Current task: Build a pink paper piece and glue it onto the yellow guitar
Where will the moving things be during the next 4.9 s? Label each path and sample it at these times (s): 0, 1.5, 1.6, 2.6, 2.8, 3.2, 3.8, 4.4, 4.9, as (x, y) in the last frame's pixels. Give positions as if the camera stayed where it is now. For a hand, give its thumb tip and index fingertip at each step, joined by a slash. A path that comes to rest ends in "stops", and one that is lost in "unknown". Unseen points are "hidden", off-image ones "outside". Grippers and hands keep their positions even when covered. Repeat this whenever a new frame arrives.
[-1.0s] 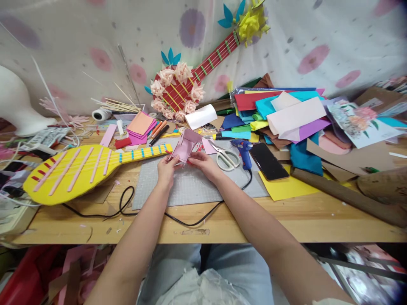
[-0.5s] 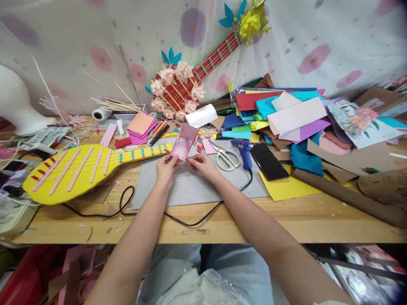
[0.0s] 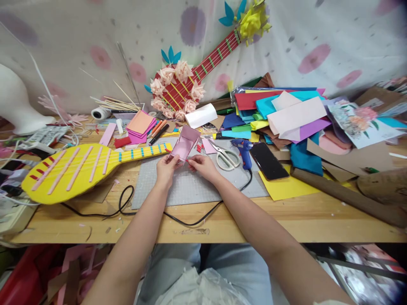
pink paper craft piece with sticks: (186, 144) (182, 146) (182, 146) (193, 162) (191, 159) (191, 158) (195, 163) stops
blue hot glue gun: (244, 150) (244, 150) (244, 150) (206, 133) (206, 139) (204, 143) (203, 140) (200, 138) (198, 137)
left hand: (180, 155)/(176, 156) (174, 156)/(171, 157) (174, 156)/(170, 158) (178, 162)/(176, 161) (174, 154)/(171, 154) (183, 161)/(169, 153) (186, 160)/(174, 152) stops
right hand: (187, 161)/(188, 164) (242, 159)/(251, 165) (240, 155)/(248, 156) (203, 139)/(203, 140) (198, 145)/(199, 145) (200, 152)/(203, 152) (199, 146)/(203, 145) (195, 146)/(199, 145) (194, 146)/(199, 146)

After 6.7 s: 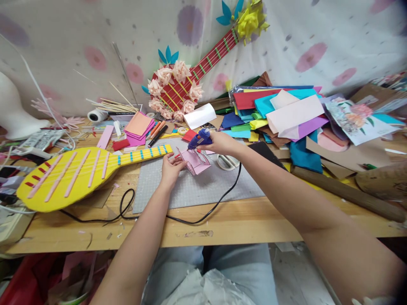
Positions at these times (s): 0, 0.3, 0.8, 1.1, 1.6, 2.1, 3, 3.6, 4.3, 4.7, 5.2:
blue hot glue gun: (201, 139) (201, 139) (198, 141) (206, 134) (237, 138) (239, 143) (242, 148) stops
left hand: (188, 162)/(174, 154) (188, 162)/(175, 154) (188, 162)/(174, 155) (188, 162)/(174, 154) (184, 161)/(173, 154) (185, 162)/(174, 154) (183, 155)/(179, 156) (184, 152)/(177, 151) (180, 154)/(172, 155) stops
right hand: (197, 149)/(202, 144) (197, 149)/(203, 143) (194, 150)/(199, 145) (202, 144)/(206, 141) (231, 143)/(236, 144) (233, 149)/(239, 150) (193, 158)/(197, 148) (194, 157)/(198, 148) (193, 154)/(197, 148) stops

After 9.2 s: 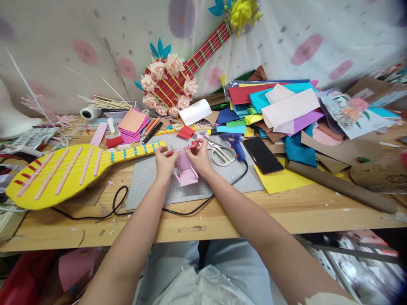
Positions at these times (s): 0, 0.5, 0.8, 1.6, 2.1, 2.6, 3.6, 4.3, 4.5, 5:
left hand: (177, 154)/(166, 147) (177, 153)/(166, 147) (177, 152)/(166, 147) (178, 152)/(166, 148) (170, 148)/(165, 147) (164, 150)/(161, 150) (172, 152)/(171, 153) (172, 152)/(170, 154) (179, 156)/(170, 151) (184, 155)/(173, 151)

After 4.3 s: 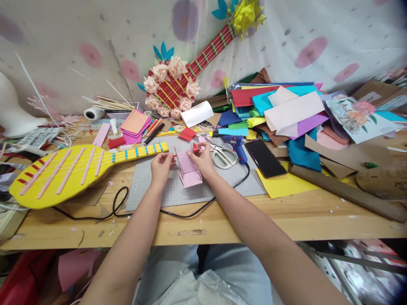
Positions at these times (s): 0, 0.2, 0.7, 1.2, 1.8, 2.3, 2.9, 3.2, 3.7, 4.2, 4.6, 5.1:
blue hot glue gun: (237, 146) (237, 146) (237, 146) (237, 146) (237, 146) (237, 146) (237, 146) (237, 146) (218, 144) (197, 143) (194, 144) (193, 144)
left hand: (174, 153)/(171, 156) (181, 158)/(171, 153) (185, 157)/(175, 152) (175, 153)/(166, 151) (182, 155)/(177, 156) (181, 155)/(176, 155) (180, 154)/(174, 155) (174, 153)/(169, 154) (175, 154)/(169, 154) (178, 155)/(172, 156) stops
right hand: (188, 152)/(198, 146) (188, 152)/(198, 146) (188, 153)/(199, 146) (189, 152)/(200, 147) (189, 152)/(200, 147) (189, 153)/(200, 147) (189, 152)/(199, 146) (205, 153)/(209, 150) unknown

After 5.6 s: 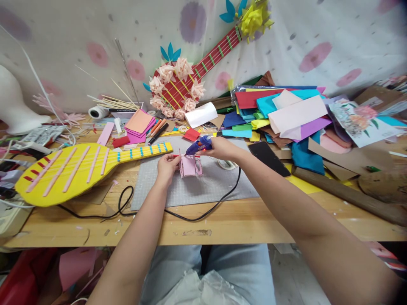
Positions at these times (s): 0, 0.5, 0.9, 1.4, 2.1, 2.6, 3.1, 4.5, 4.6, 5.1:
blue hot glue gun: (200, 145) (200, 145) (202, 145) (211, 139) (242, 143) (243, 148) stops
right hand: (197, 154)/(199, 151) (196, 155)/(199, 152) (199, 154)/(200, 151) (207, 146)/(209, 146) (235, 147)/(240, 147) (210, 144)/(218, 133) (186, 151)/(191, 140) stops

